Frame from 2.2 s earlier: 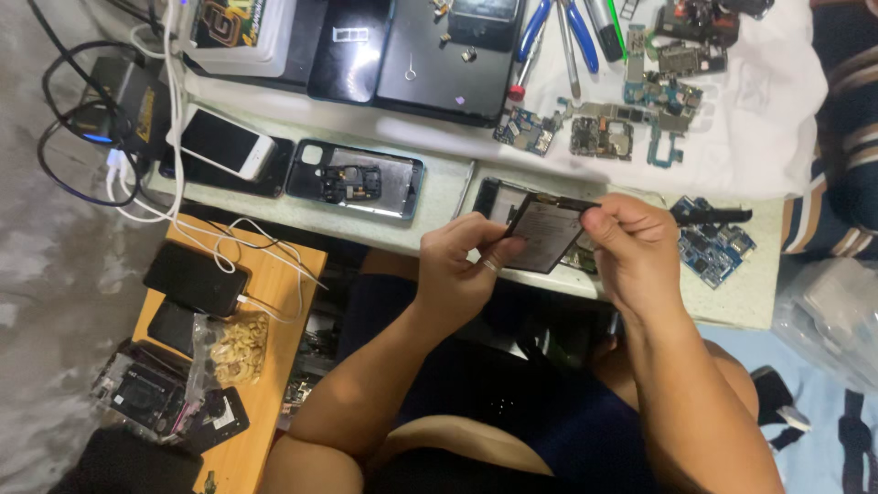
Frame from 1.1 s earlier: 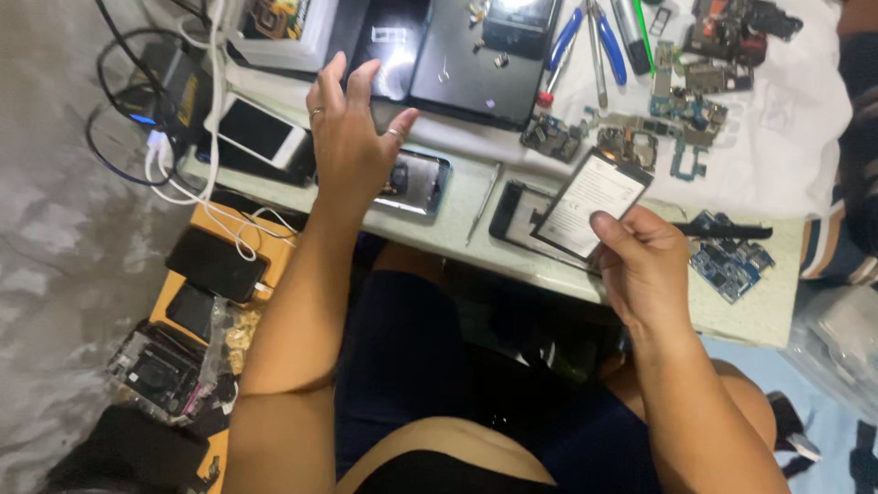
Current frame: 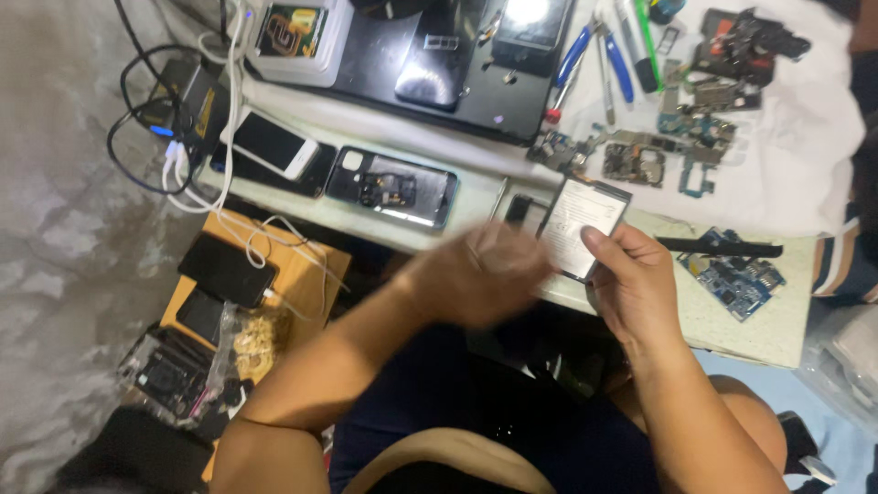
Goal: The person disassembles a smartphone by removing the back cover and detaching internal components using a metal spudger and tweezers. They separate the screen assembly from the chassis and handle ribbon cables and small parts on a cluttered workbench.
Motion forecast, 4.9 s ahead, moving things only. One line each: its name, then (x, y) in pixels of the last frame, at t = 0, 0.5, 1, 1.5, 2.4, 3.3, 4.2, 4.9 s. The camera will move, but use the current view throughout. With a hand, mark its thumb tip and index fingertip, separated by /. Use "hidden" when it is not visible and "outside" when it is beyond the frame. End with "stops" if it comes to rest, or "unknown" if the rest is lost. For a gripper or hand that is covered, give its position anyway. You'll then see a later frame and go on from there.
flat phone battery: (582, 228) (433, 105) (377, 59) (397, 58) stops
opened smartphone with black screen: (530, 217) (530, 217) (530, 217) (530, 217) (698, 193) (657, 206) (672, 239) (662, 233)
left hand: (519, 263)/(541, 241) (424, 164)/(428, 152) (369, 100)/(378, 92) (530, 252)/(546, 207) (611, 259)/(564, 181) (591, 225)/(582, 181) (647, 208)/(700, 169) (649, 209)/(682, 182)
right hand: (596, 242)/(590, 239) (602, 243)/(585, 252) (695, 220)/(684, 273) (716, 229)/(733, 225) (710, 213)/(663, 203) (700, 221)/(622, 201) (677, 241)/(635, 212) (674, 234)/(629, 217)

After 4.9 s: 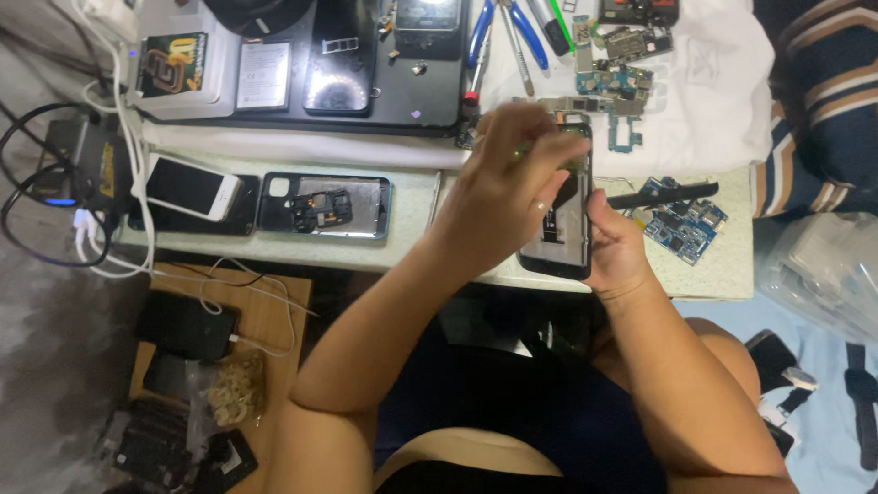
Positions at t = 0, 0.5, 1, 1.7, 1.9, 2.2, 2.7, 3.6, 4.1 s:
opened smartphone with black screen: (565, 203) (564, 202) (571, 200) (564, 189) (574, 186) (566, 187) (561, 185) (558, 178) (559, 176)
left hand: (560, 175)/(579, 144) (557, 178)/(559, 165) (551, 201)/(550, 197) (552, 324)/(556, 315) (555, 310)/(526, 266) (552, 285)/(499, 194) (538, 288)/(518, 196) (536, 270)/(507, 172) (533, 267)/(508, 169)
right hand: (601, 189)/(557, 181) (603, 187)/(556, 181) (605, 182)/(561, 175) (627, 165)/(538, 162) (637, 168)/(551, 153) (627, 173)/(551, 154) (611, 173)/(580, 156) (604, 173)/(580, 139) (608, 172)/(580, 140)

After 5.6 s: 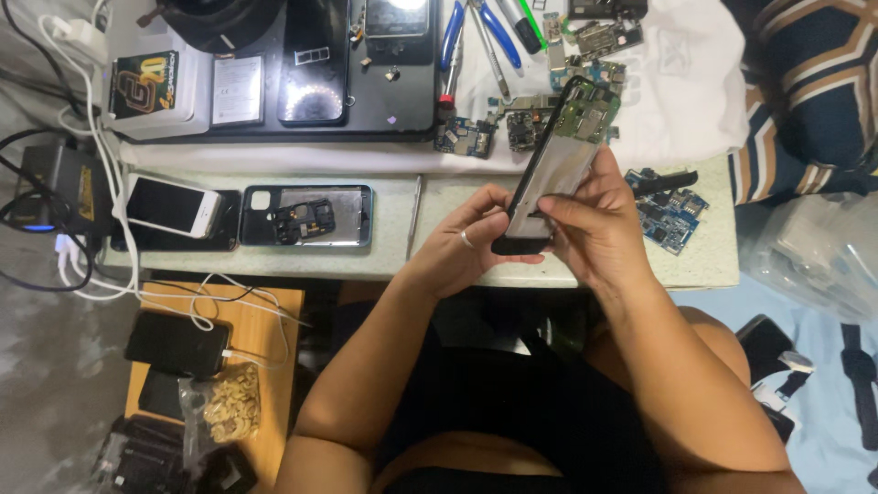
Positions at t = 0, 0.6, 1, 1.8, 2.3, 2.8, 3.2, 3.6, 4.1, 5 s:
opened smartphone with black screen: (560, 165) (526, 146) (550, 164) (593, 146) (596, 144) (597, 146) (591, 146) (594, 152) (549, 177) (544, 178)
metal spudger: (414, 217) (414, 217) (414, 217) (420, 189) (430, 192) (438, 220) (455, 220) (444, 215) (431, 155) (454, 117)
left hand: (500, 216)/(517, 202) (526, 237)/(492, 184) (544, 253)/(494, 187) (442, 221)/(425, 206) (428, 221)/(428, 202) (427, 223)/(423, 200) (478, 216)/(460, 171) (469, 197)/(458, 190) (485, 141)/(468, 131) (509, 113)/(500, 104)
right hand: (543, 204)/(568, 132) (521, 224)/(526, 172) (544, 234)/(542, 154) (657, 146)/(557, 137) (658, 142)/(563, 136) (648, 145)/(567, 125) (641, 144)/(566, 124) (652, 144)/(562, 129) (609, 159)/(517, 156) (599, 157)/(515, 154)

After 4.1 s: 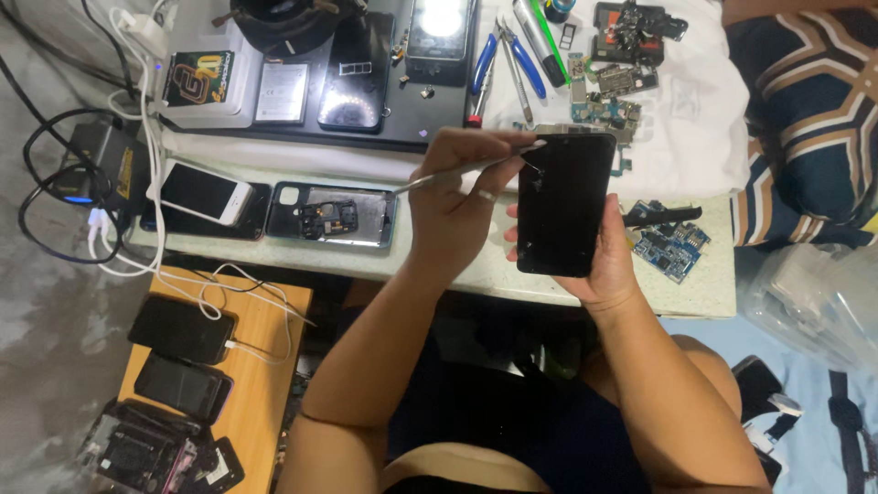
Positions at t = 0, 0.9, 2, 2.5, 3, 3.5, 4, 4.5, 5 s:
opened smartphone with black screen: (564, 203) (559, 203) (554, 197) (576, 189) (580, 181) (581, 183) (591, 183) (521, 178) (490, 194)
metal spudger: (466, 167) (487, 138) (436, 161) (470, 188) (475, 190) (499, 203) (470, 190) (485, 164) (487, 137)
left hand: (513, 162)/(500, 151) (534, 140)/(528, 131) (473, 150)/(458, 143) (518, 190)/(509, 183) (526, 195)/(522, 187) (530, 198)/(525, 194) (513, 179)/(504, 186) (518, 207)/(522, 163) (448, 187)/(497, 144)
right hand: (620, 191)/(535, 182) (612, 188)/(532, 180) (608, 187)/(530, 180) (628, 180)/(556, 169) (633, 181)/(566, 166) (630, 185)/(570, 170) (647, 179)/(571, 162) (518, 223)/(542, 186) (508, 250)/(540, 185)

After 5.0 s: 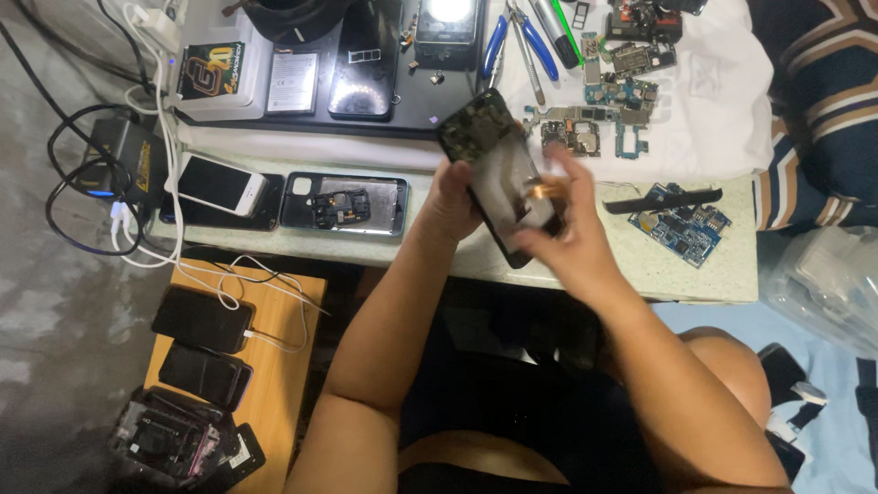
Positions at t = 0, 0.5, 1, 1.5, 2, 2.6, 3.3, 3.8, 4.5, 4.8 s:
opened smartphone with black screen: (499, 176) (521, 180) (592, 124) (580, 127) (586, 121) (589, 128) (591, 138) (601, 144) (617, 140) (625, 145)
metal spudger: (495, 117) (498, 86) (441, 142) (482, 154) (505, 175) (506, 201) (505, 191) (496, 174) (501, 187) (502, 193)
left hand: (456, 170)/(505, 125) (484, 168)/(518, 137) (431, 129)/(476, 133) (505, 157)/(508, 131) (533, 182)/(538, 168) (545, 191)/(546, 183) (541, 192)/(543, 182) (524, 181)/(526, 178) (530, 187)/(538, 180) (535, 193)/(544, 184)
right hand: (519, 233)/(551, 165) (574, 177)/(528, 169) (644, 146)/(579, 123) (635, 142)/(570, 122) (635, 135)/(564, 115) (630, 147)/(567, 121) (619, 166)/(563, 128) (592, 179)/(572, 123) (627, 169)/(584, 111) (618, 181)/(589, 116)

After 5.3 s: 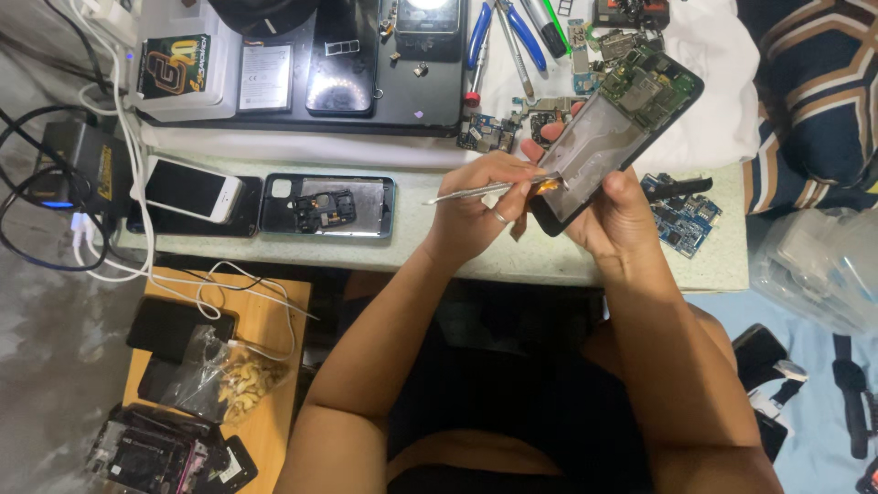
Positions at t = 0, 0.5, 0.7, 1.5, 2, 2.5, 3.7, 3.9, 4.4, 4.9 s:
opened smartphone with black screen: (612, 141) (603, 142) (598, 140) (589, 146) (594, 146) (592, 146) (593, 148) (591, 144) (591, 144) (592, 117)
metal spudger: (488, 189) (480, 180) (483, 181) (479, 183) (477, 183) (474, 183) (473, 186) (475, 190) (480, 216) (490, 207)
left hand: (528, 187)/(537, 180) (520, 174)/(521, 170) (520, 174)/(517, 172) (513, 181)/(512, 175) (514, 182)/(510, 177) (512, 181)/(507, 177) (518, 178)/(518, 176) (512, 176)/(516, 174) (510, 184)/(514, 171) (529, 188)/(522, 174)
right hand: (608, 176)/(577, 110) (602, 174)/(572, 106) (602, 172)/(570, 111) (605, 181)/(562, 121) (603, 181)/(562, 121) (604, 178)/(563, 119) (596, 174)/(565, 120) (590, 169)/(565, 115) (580, 159)/(581, 116) (580, 154)/(600, 109)

